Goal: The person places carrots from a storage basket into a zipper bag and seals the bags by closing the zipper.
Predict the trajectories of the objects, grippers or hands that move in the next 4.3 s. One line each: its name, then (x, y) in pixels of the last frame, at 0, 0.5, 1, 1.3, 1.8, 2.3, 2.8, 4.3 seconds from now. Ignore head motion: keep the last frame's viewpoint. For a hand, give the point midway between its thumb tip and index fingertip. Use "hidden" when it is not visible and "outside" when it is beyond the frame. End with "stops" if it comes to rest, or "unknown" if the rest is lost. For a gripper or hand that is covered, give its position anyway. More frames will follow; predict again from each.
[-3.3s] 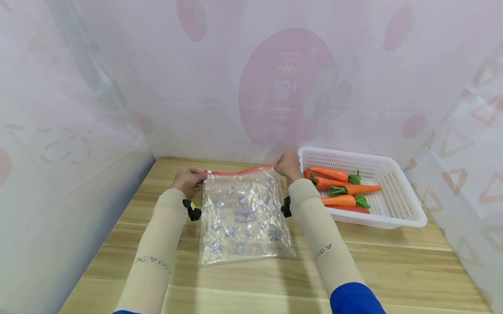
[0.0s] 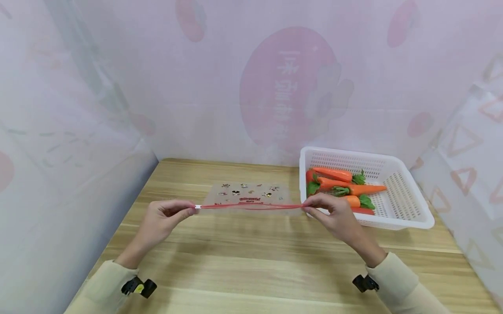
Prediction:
clear printed zipper bag with red seal: (250, 197) (251, 208) (252, 210) (254, 210) (256, 208) (256, 206) (255, 203) (239, 219)
left hand: (188, 210) (196, 230) (200, 232) (209, 220) (248, 227) (251, 226) (254, 222) (233, 214)
right hand: (297, 210) (294, 224) (293, 226) (294, 224) (292, 224) (282, 240) (261, 231) (275, 224)

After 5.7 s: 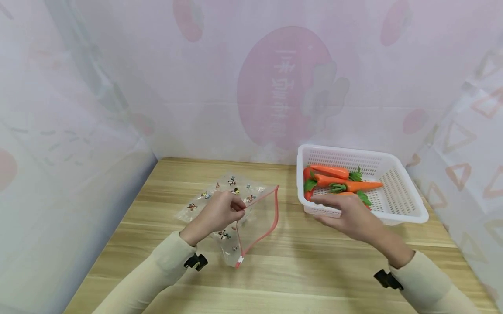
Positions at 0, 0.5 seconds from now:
right hand: (305, 209) (338, 197)

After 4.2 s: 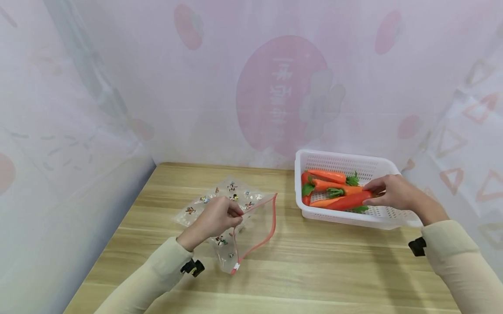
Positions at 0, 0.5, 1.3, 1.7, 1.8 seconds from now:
long red chili pepper: (345, 202) (344, 197) (342, 188) (331, 190) (329, 192)
right hand: (354, 199) (357, 195) (360, 187) (349, 190) (346, 192)

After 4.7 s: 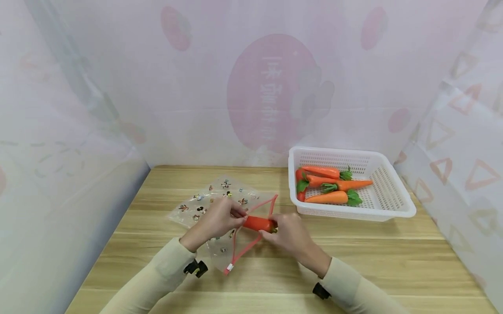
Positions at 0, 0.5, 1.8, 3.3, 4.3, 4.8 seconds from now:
right hand: (257, 227) (256, 230) (281, 223) (333, 196) (332, 198) (331, 202)

